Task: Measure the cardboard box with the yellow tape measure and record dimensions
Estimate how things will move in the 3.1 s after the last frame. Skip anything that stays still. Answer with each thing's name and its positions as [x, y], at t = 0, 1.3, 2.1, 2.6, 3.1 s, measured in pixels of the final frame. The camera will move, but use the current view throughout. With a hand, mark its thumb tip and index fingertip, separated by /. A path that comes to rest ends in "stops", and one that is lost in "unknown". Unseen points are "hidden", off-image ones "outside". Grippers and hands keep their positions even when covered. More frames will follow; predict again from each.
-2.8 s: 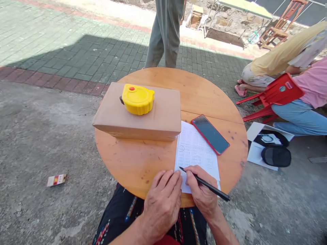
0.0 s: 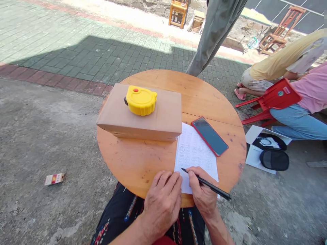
right hand: [192, 172]/[186, 173] [192, 171]/[187, 174] [193, 171]/[188, 173] [193, 171]/[188, 175] [199, 171]/[199, 163]

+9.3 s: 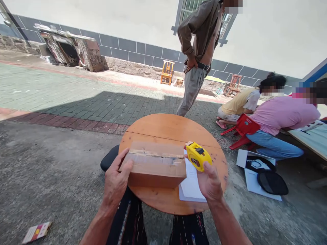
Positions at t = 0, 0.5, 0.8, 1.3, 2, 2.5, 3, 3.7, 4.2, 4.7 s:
brown cardboard box: [156, 165] [150, 164] [153, 165] [160, 166] [161, 166] [164, 172] [161, 169] stops
yellow tape measure: [199, 157] [198, 177] [197, 178] [206, 180] [213, 188] [164, 149] [156, 153] [163, 148] [174, 144] [173, 145]
left hand: [130, 160]/[128, 151] [125, 161]/[123, 151] [128, 161]/[125, 153] [139, 161]/[136, 152] [140, 161]/[134, 150] [141, 161]/[146, 155] [140, 153]/[144, 160] [126, 150]/[132, 152] [133, 144]/[132, 151] [136, 147]/[138, 149]
right hand: [205, 161]/[196, 150] [204, 176]/[197, 171] [201, 178]/[195, 173] [212, 181]/[205, 174] [228, 199]/[206, 180] [170, 145]/[162, 145] [159, 154]/[154, 149] [166, 148]/[164, 144] [175, 140]/[175, 140] [171, 140]/[174, 143]

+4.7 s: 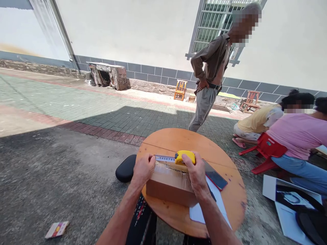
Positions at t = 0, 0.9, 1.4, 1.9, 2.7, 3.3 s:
yellow tape measure: [185, 158] [226, 172] [225, 173] [225, 172] [222, 175] [220, 175]
right hand: [184, 153]/[185, 157] [229, 167]/[224, 168] [230, 170]/[224, 170] [229, 174]/[222, 170] [226, 179]/[212, 170] [221, 178]/[207, 172]

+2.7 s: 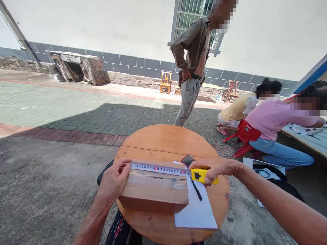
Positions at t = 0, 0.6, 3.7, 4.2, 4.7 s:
brown cardboard box: [154, 185] [154, 185] hidden [144, 174] [144, 173]
yellow tape measure: [204, 176] [201, 177] hidden outside outside

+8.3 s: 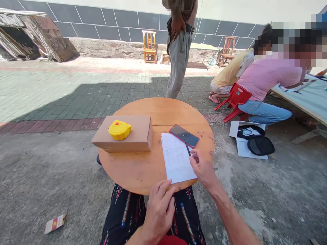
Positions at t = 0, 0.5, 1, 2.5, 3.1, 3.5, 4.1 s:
black pen: [188, 150] [232, 167] [204, 154] [172, 157] [176, 156] [180, 152] [184, 203]
left hand: [169, 198]/[177, 190] [174, 183]/[179, 176] [175, 180]/[177, 173] [173, 178]/[174, 173] [172, 177]/[173, 172] [170, 175]/[174, 172] [181, 196]/[181, 194]
right hand: [192, 157]/[189, 154] [224, 178]/[222, 171] [204, 164]/[203, 164] [175, 164]/[171, 166] [179, 163]/[176, 165] [188, 161]/[185, 162] [194, 192]/[189, 192]

